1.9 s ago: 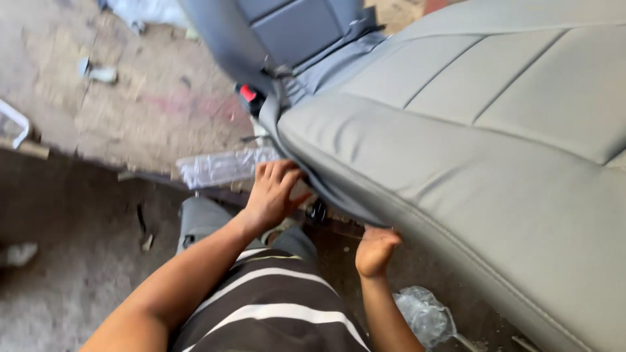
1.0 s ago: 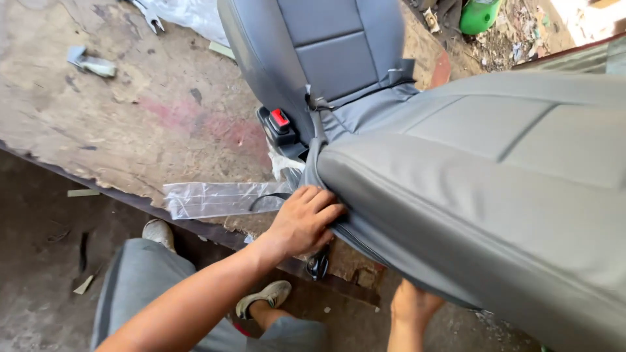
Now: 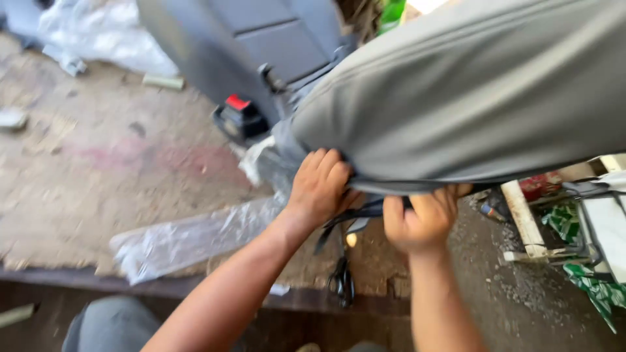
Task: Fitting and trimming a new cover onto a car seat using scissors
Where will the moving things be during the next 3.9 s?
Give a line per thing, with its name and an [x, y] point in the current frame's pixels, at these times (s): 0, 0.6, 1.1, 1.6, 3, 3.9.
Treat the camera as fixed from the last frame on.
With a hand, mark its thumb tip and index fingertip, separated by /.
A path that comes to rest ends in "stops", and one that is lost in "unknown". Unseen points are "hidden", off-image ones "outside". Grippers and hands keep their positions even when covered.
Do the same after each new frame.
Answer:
gray leather backrest cover: [469, 98] [490, 114] [458, 103] [481, 108] [451, 103] [456, 95]
left hand: [376, 201]/[351, 181] [418, 192]/[410, 175] [432, 181]/[398, 172] [438, 187]/[405, 179] [388, 187]/[387, 177] [286, 176]/[289, 163]
right hand: [391, 187]/[407, 172] [460, 181]/[437, 196] [467, 173]/[462, 192] [490, 187]/[468, 200] [389, 184]/[377, 195] [322, 175]/[317, 171]

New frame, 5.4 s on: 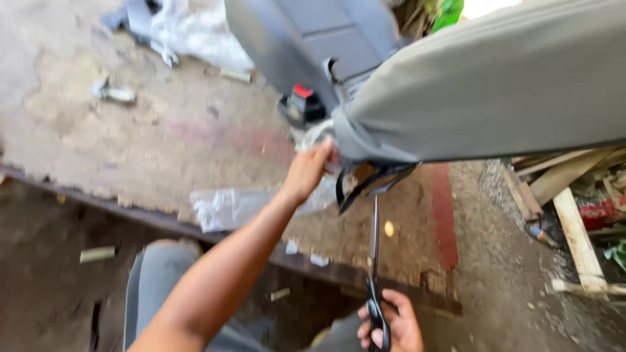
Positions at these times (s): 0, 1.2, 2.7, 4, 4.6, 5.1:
black-handled scissors: [374, 279] [297, 181] [326, 185] [413, 152] [359, 275] [346, 238]
gray leather backrest cover: [489, 88] [483, 90] [504, 79] [438, 74] [474, 87] [511, 87]
gray half-round leather scrap: hidden hidden hidden [368, 148] [313, 226] [313, 226]
left hand: [334, 138]/[343, 158] [343, 124]/[338, 132] [346, 123]/[336, 131] [333, 129]/[326, 135] [335, 145]/[333, 135] [366, 147]/[372, 132]
right hand: [373, 313]/[382, 280] [271, 201]/[303, 184] [312, 209]/[331, 188] [432, 141]/[421, 146] [356, 304]/[364, 276] [359, 173]/[368, 165]

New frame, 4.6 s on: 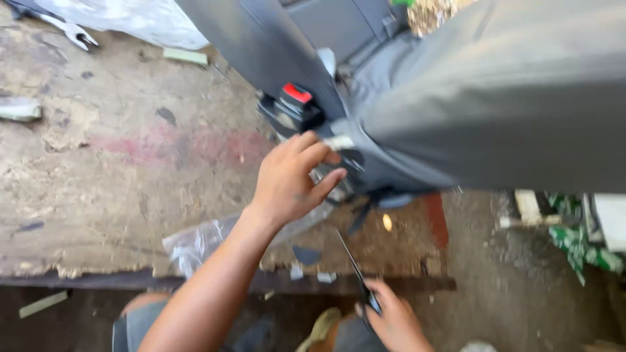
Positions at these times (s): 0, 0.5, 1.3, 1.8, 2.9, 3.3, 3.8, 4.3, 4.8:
black-handled scissors: [362, 282] [342, 245] [342, 245] [342, 245] [342, 245] [342, 245] [339, 244] [395, 279] [419, 265]
gray leather backrest cover: [509, 103] [550, 100] [509, 105] [477, 117] [470, 114] [473, 118] [466, 111] [484, 118] [476, 116]
left hand: [334, 174]/[330, 161] [370, 170]/[376, 153] [355, 128]/[345, 109] [353, 123]/[345, 104] [411, 170]/[403, 134] [418, 188]/[426, 183] [419, 183]/[419, 174] [422, 191]/[420, 186] [414, 186]/[409, 186]
right hand: [365, 314]/[367, 281] [360, 194]/[365, 177] [370, 162]/[377, 169] [379, 162]/[372, 174] [413, 192]/[425, 185] [386, 219]/[394, 214] [343, 275]/[347, 255] [405, 317]/[404, 291] [447, 303]/[425, 261]

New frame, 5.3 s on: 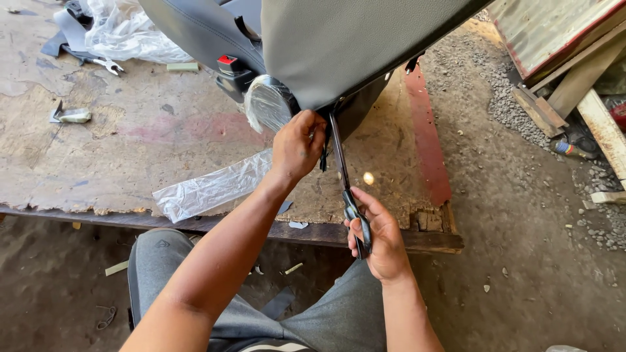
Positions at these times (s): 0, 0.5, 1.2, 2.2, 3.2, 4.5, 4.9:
black-handled scissors: [348, 194] [349, 195] [348, 203] [342, 191] [353, 227] hidden [348, 197]
gray leather backrest cover: [352, 47] [350, 49] [349, 45] [353, 50] [342, 55] [339, 57] [347, 58]
left hand: [322, 125]/[321, 126] [325, 128]/[323, 128] [321, 130]/[320, 116] [321, 129]/[321, 128] [319, 109]/[318, 118] [293, 128]/[295, 131] [293, 128]/[295, 132]
right hand: [355, 219]/[354, 190] [353, 221]/[354, 191] [354, 235]/[353, 204] [343, 214]/[348, 191] [363, 261]/[362, 229] unknown

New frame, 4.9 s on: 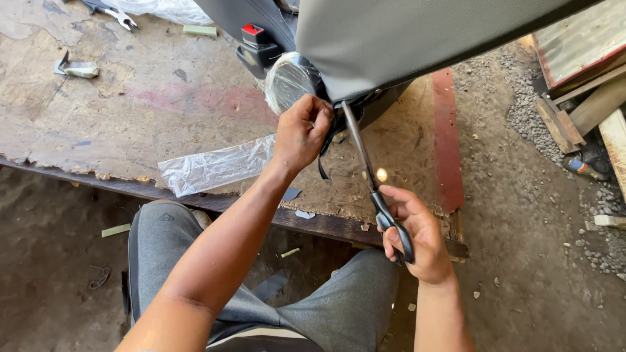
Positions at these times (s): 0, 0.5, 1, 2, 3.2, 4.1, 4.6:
black-handled scissors: [376, 192] [363, 186] [384, 218] [388, 198] [410, 213] [390, 213] [390, 213]
gray leather backrest cover: [396, 41] [392, 39] [393, 42] [386, 44] stops
left hand: [325, 112]/[326, 115] [321, 113]/[322, 118] [335, 140]/[337, 123] [358, 117]/[353, 116] [346, 120]/[343, 116] [357, 128]/[352, 128] [357, 120]/[356, 114]
right hand: [385, 228]/[380, 189] [369, 222]/[368, 188] [391, 256]/[388, 223] [398, 231]/[393, 200] [417, 249]/[416, 217] [395, 248]/[395, 219] [396, 249]/[396, 219]

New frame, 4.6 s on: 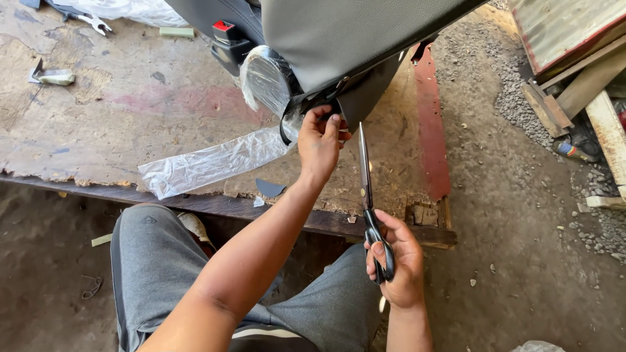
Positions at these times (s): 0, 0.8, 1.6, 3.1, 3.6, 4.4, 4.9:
black-handled scissors: [369, 208] [363, 210] [363, 185] [360, 189] [363, 190] [370, 193] hidden
gray leather backrest cover: [352, 41] [345, 42] [349, 42] [369, 12] outside outside [396, 9]
left hand: [333, 117]/[332, 111] [336, 106]/[331, 107] [325, 119]/[329, 122] [279, 143]/[276, 131] [320, 108]/[309, 90] [334, 124]/[324, 92] [325, 104]/[320, 97]
right hand: [376, 244]/[377, 214] [370, 248]/[372, 216] [369, 217]/[371, 188] [360, 204]/[365, 191] [329, 107]/[328, 98] [349, 96]/[352, 90] [347, 98]/[342, 104]

